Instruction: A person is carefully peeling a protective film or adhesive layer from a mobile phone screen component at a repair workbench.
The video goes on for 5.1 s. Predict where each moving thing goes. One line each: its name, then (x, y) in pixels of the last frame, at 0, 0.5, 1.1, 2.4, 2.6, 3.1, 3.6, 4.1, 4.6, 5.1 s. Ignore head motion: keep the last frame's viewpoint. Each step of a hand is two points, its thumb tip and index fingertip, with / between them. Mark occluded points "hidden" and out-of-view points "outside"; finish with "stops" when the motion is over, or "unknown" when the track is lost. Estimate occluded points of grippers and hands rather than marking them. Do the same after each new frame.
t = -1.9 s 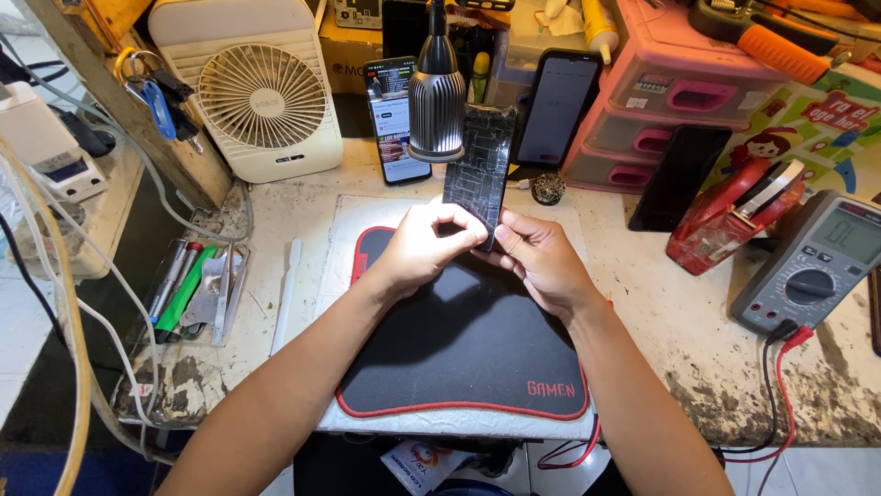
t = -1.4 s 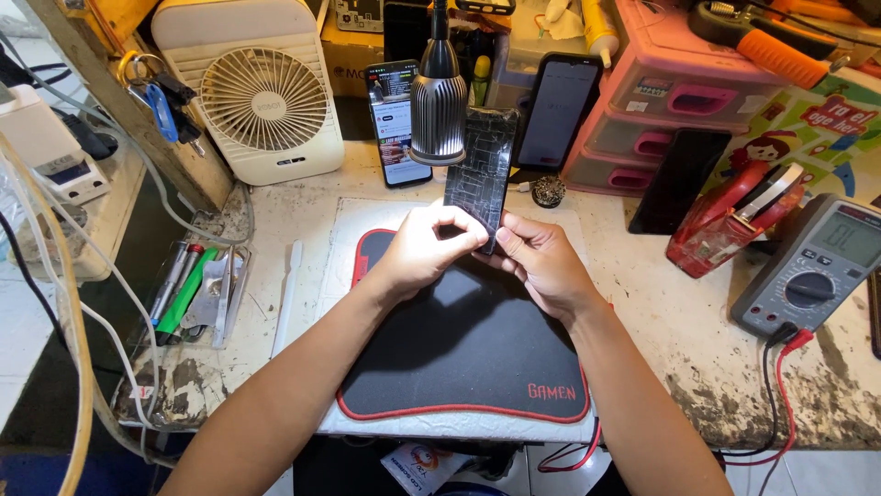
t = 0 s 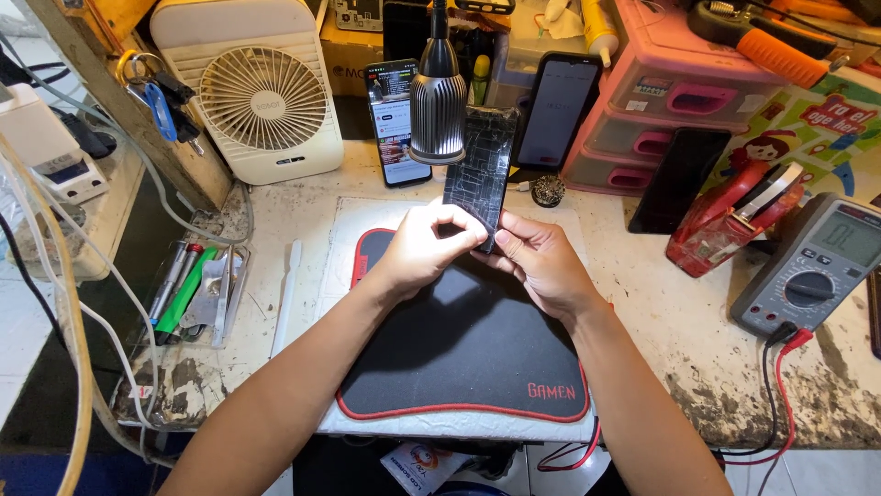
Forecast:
left hand: (482, 232)/(483, 231) (482, 232)/(482, 231) (482, 233)/(482, 232) (486, 235)/(486, 233) (486, 237)/(486, 236) (486, 236)/(486, 235) (491, 236)/(489, 233) (490, 232)/(492, 229) (483, 225)/(483, 232) (469, 214)/(447, 162)
right hand: (491, 228)/(480, 201) (493, 229)/(483, 203) (487, 231)/(480, 203) (495, 233)/(487, 216) (497, 226)/(487, 213) (498, 226)/(485, 218) (496, 225)/(485, 208) (498, 220)/(486, 206) (503, 217)/(492, 202) (495, 227)/(486, 233)

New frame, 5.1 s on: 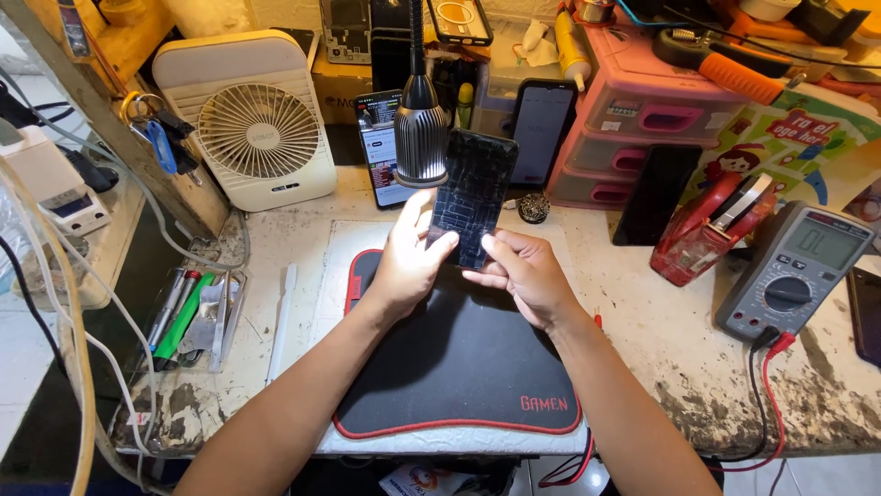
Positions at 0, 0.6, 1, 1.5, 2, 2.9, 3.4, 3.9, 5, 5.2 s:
black phone screen with patterned film: (472, 200) (468, 200) (466, 202) (458, 201) (467, 212) (459, 207) (497, 208) (480, 286) stops
left hand: (457, 232)/(435, 183) (451, 230)/(445, 187) (449, 231)/(442, 192) (446, 231)/(438, 194) (455, 240)/(447, 203) (450, 230)/(440, 200) (444, 218)/(444, 198) (491, 270)/(497, 272) (478, 261)/(492, 260) (479, 261)/(493, 263)
right hand: (483, 243)/(474, 249) (471, 246)/(464, 247) (468, 261)/(462, 230) (466, 261)/(461, 226) (509, 221)/(476, 253) (460, 271)/(470, 239) (558, 207)/(579, 184) (633, 199)/(656, 191) (719, 227)/(713, 227) (710, 231)/(701, 232)

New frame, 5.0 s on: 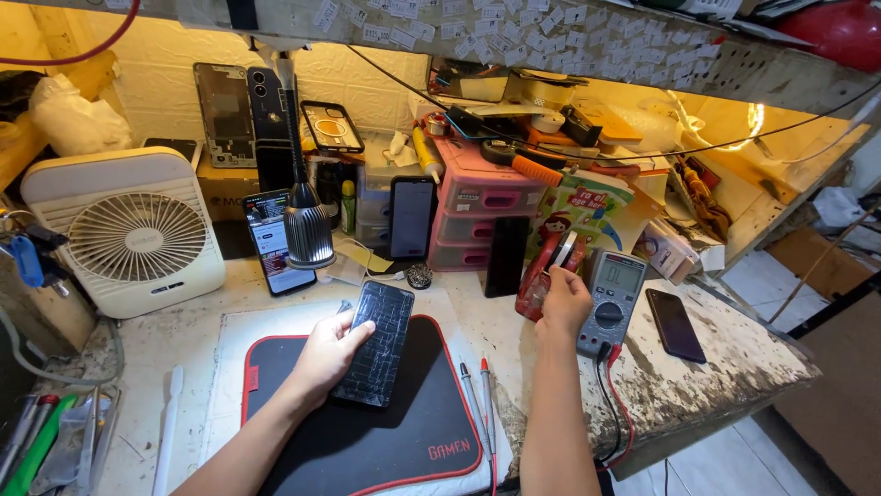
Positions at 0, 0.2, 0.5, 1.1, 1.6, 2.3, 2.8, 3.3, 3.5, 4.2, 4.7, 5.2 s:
small piece of clear tape: (557, 269) (553, 271) (548, 281) (553, 299) (387, 273) (392, 307) stops
left hand: (375, 323)/(388, 320) (376, 323)/(388, 322) (376, 322)/(388, 323) (374, 318)/(385, 322) (369, 315)/(385, 299) (380, 326)/(390, 319) stops
right hand: (552, 269)/(548, 269) (547, 273)/(542, 274) (542, 285)/(537, 286) (549, 307)/(550, 309) (402, 272)/(396, 279) (393, 304)/(397, 318) stops

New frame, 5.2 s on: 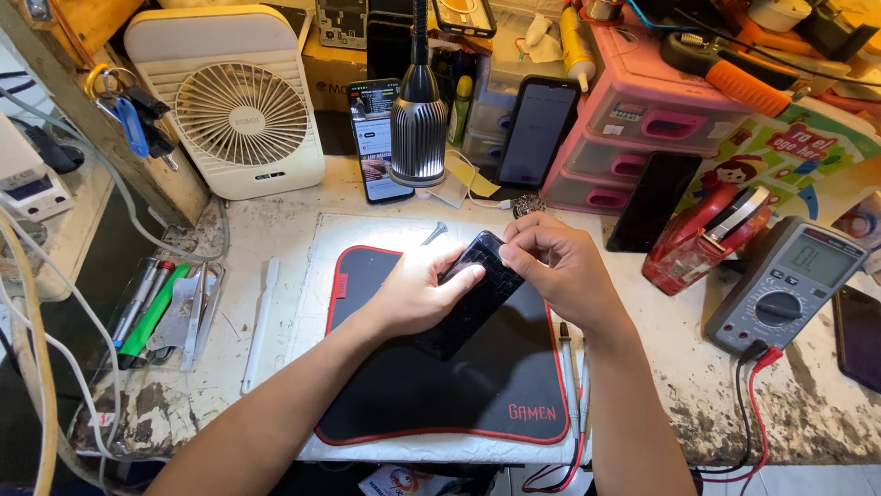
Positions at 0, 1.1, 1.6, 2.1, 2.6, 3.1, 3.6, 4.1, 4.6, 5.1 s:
black phone screen with patterned film: (468, 293) (467, 296) (468, 297) (462, 305) (453, 316) stops
small piece of clear tape: (501, 251) (502, 254) (502, 255) (491, 258) (479, 259) (482, 259) (482, 265) (495, 264) (487, 261) (488, 260)
left hand: (472, 270)/(483, 261) (473, 274)/(484, 263) (475, 276)/(482, 271) (474, 257)/(474, 284) (454, 235)/(463, 282) (464, 243)/(447, 289) (463, 242)/(449, 291) (466, 249)/(466, 279) (468, 255)/(471, 271) (474, 251)/(471, 272)
right hand: (502, 250)/(501, 266) (502, 251)/(502, 266) (503, 252)/(503, 268) (495, 258)/(498, 276) (489, 258)/(490, 280) (492, 257)/(491, 280) (486, 274)/(488, 281) (503, 247)/(493, 274) (494, 267)/(499, 277) (499, 264)/(504, 276)

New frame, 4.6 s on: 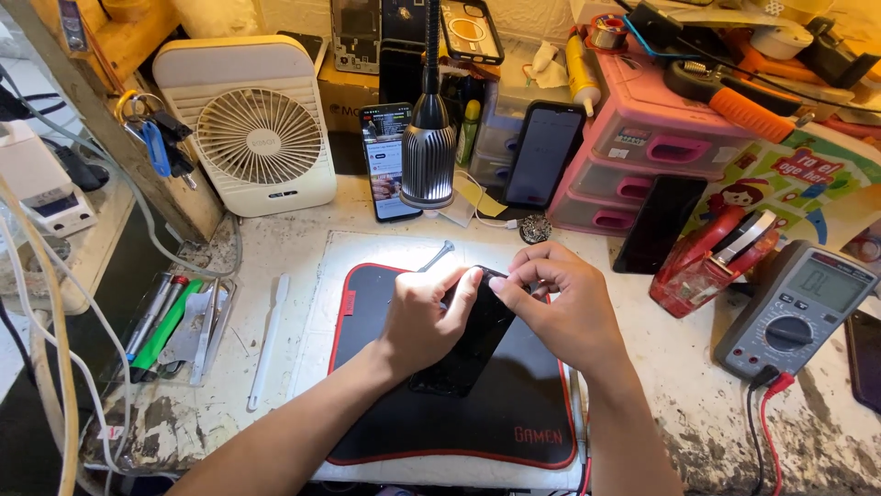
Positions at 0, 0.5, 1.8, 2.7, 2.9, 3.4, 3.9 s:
black phone screen with patterned film: (464, 332) (461, 332) (468, 335) (478, 326) (479, 328) (468, 314) (461, 312)
small piece of clear tape: (493, 281) (494, 279) (496, 279) (517, 283) (517, 283) (502, 275) (496, 277)
left hand: (474, 275)/(477, 291) (480, 271)/(477, 292) (477, 277)/(479, 299) (465, 265)/(472, 291) (461, 265)/(472, 292) (457, 257)/(477, 276) (475, 259)/(476, 277)
right hand: (499, 287)/(504, 297) (504, 284)/(509, 296) (504, 285)/(509, 296) (527, 255)/(510, 293) (533, 253)/(516, 286) (497, 297)/(488, 282) (488, 301)/(482, 282)

